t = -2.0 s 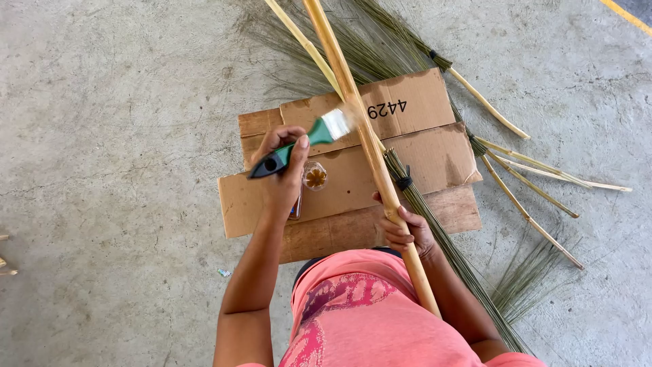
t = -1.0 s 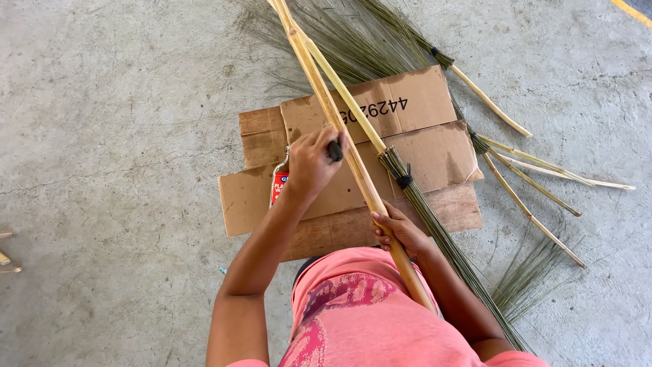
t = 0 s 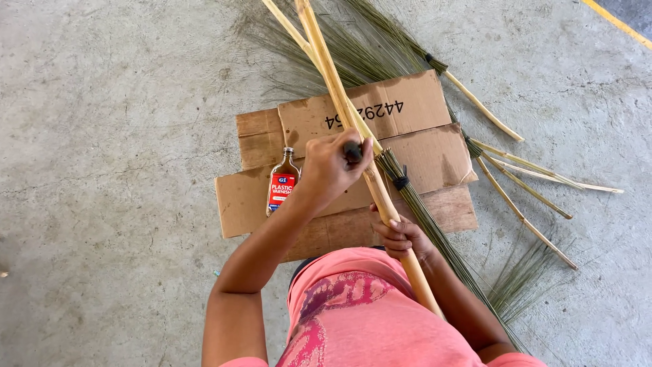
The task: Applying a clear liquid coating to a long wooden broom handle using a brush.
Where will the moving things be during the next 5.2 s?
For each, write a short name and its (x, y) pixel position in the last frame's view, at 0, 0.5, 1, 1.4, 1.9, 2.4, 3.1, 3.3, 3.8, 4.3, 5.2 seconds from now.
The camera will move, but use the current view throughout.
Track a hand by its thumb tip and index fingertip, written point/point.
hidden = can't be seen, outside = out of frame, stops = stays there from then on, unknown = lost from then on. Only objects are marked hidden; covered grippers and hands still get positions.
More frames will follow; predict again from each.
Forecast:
green and black paintbrush: (354, 152) (358, 163) (352, 167) (337, 173) (346, 177) (353, 179) (358, 163) (339, 155) (343, 164) stops
left hand: (373, 143)/(356, 156) (375, 155)/(362, 166) (368, 158)/(357, 165) (351, 160)/(341, 171) (361, 164)/(353, 174) (368, 168)/(355, 178) (371, 153)/(361, 155) (353, 140)/(342, 151) (354, 147)/(343, 159) (358, 152)/(347, 160) (351, 153)/(340, 168)
right hand: (393, 220)/(373, 210) (378, 227)/(378, 207) (386, 212)/(371, 212) (400, 216)/(372, 205) (384, 231)/(383, 212) (378, 217)/(384, 203) (396, 210)/(380, 195) (392, 212)/(382, 194) (385, 217)/(374, 204) (383, 215)/(369, 212) (368, 215)/(368, 198)

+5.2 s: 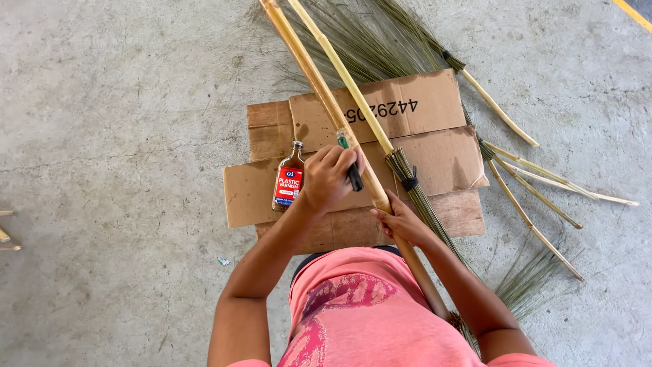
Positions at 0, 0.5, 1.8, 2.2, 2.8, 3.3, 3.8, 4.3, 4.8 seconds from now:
green and black paintbrush: (348, 161) (346, 151) (318, 170) (304, 173) (351, 149) (357, 142) (351, 131) (346, 156) (360, 163)
left hand: (359, 148)/(347, 163) (361, 139)/(350, 143) (325, 168)/(315, 168) (312, 170)/(302, 171) (362, 141)/(353, 150) (375, 137)/(361, 143) (363, 123)/(349, 129) (355, 148)/(345, 153) (372, 156)/(361, 159)
right hand: (372, 211)/(373, 193) (385, 207)/(373, 209) (397, 203)/(376, 205) (397, 197)/(377, 198) (391, 201)/(380, 203) (377, 203)/(376, 196) (369, 206)/(373, 190) (390, 187)/(380, 190) (389, 187)/(383, 193)

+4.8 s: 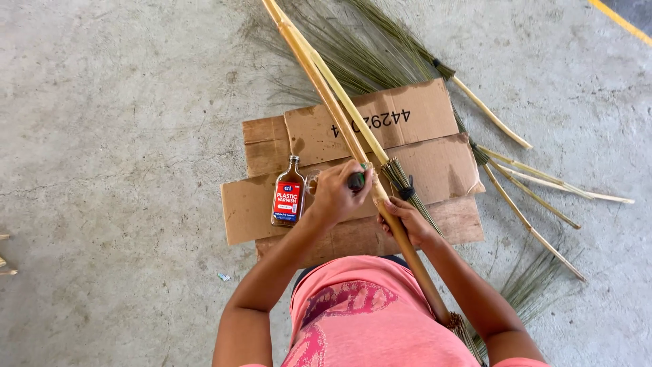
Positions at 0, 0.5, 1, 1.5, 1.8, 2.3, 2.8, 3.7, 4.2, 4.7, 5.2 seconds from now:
green and black paintbrush: (359, 178) (351, 169) (365, 160) (332, 126) (326, 127) (315, 128) (304, 125) (338, 140) (330, 128) (325, 129) (320, 131)
broom with long thick wooden handle: (374, 185) (373, 182) (390, 173) (353, 162) (353, 162) (346, 161) (343, 162) (361, 161) stops
left hand: (370, 171)/(359, 175) (365, 166)/(353, 168) (380, 156)/(368, 157) (341, 116)/(329, 123) (337, 119)/(326, 124) (327, 117)/(316, 126) (315, 114)/(305, 123) (352, 131)/(340, 139) (344, 117)/(333, 130) (337, 119)/(326, 129) (337, 124)/(329, 125)
right hand: (388, 201)/(382, 206) (387, 207)/(383, 210) (413, 196)/(397, 205) (376, 179)/(360, 189) (370, 187)/(355, 190) (355, 212)/(363, 192) (345, 212)/(356, 203) (360, 199)/(362, 186) (368, 191)/(362, 180) (374, 186)/(366, 184) (374, 187)/(368, 174)

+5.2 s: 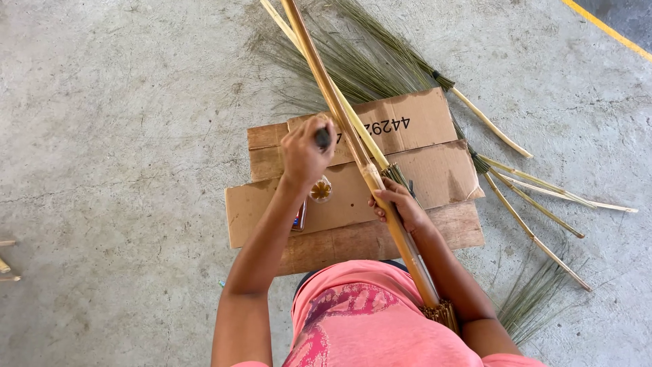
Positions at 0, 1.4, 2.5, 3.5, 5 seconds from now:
green and black paintbrush: (324, 138) (333, 147) (313, 188) (326, 140) (346, 145)
broom with long thick wooden handle: (367, 166) (368, 158) (366, 174) (360, 168) (377, 155)
left hand: (340, 130)/(332, 132) (342, 138)/(333, 145) (323, 185)/(311, 183) (338, 132)/(330, 138) (357, 134)/(348, 141)
right hand: (377, 192)/(371, 180) (382, 173)/(366, 179) (372, 214)/(370, 190) (364, 207)/(365, 186) (395, 177)/(383, 178)

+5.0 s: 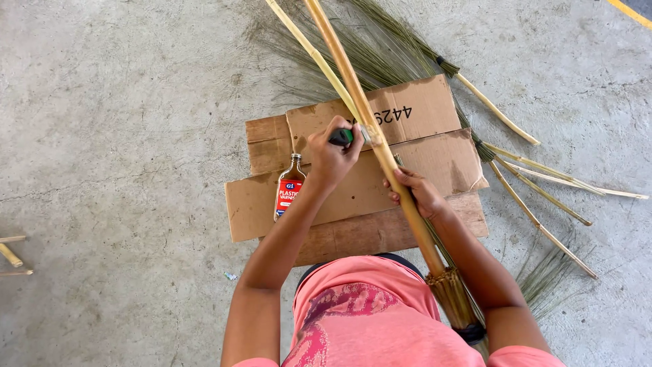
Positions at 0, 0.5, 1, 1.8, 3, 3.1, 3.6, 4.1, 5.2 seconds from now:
green and black paintbrush: (348, 137) (349, 123) (338, 132) (356, 145) (335, 141) (346, 152) (340, 145) (325, 118) (316, 170)
broom with long thick wooden handle: (381, 146) (392, 141) (388, 149) (378, 154) (370, 151) (371, 152) (370, 156) (365, 158) (384, 158)
left hand: (360, 125)/(350, 133) (360, 113)/(350, 122) (355, 120)/(346, 128) (367, 136)/(362, 140) (352, 134)/(343, 141) (358, 142)/(348, 149) (355, 136)/(344, 143) (337, 110)/(328, 119) (325, 164)/(313, 168)
right hand: (399, 169)/(387, 169) (415, 155)/(397, 168) (407, 165)/(393, 172) (384, 182)/(381, 169) (393, 170)/(371, 176) (394, 170)/(371, 177) (387, 190)/(375, 184) (376, 205)/(367, 182) (391, 195)/(383, 179)

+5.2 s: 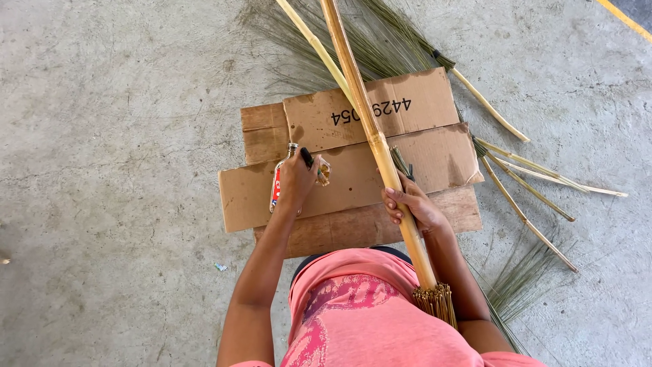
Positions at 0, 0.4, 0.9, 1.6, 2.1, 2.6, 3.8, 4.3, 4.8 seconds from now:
green and black paintbrush: (311, 162) (310, 162) (321, 173) (311, 176) (303, 167) (324, 129) (321, 117) (335, 116) (333, 122)
broom with long thick wooden handle: (381, 151) (378, 152) (374, 146) (371, 150) (368, 150) (356, 142) stops
left hand: (320, 156)/(308, 159) (321, 153)/(307, 158) (329, 171)/(320, 168) (320, 169)/(306, 174) (306, 159)/(298, 167) (332, 120)/(320, 131) (331, 105)/(321, 116) (348, 108)/(337, 114) (344, 106)/(333, 120)
right hand: (388, 188)/(379, 172) (385, 191)/(378, 171) (397, 179)/(377, 184) (399, 183)/(369, 178) (396, 179)/(366, 179) (377, 176)/(357, 167) (371, 185)/(357, 178) (376, 191)/(368, 167) (371, 203)/(381, 159)

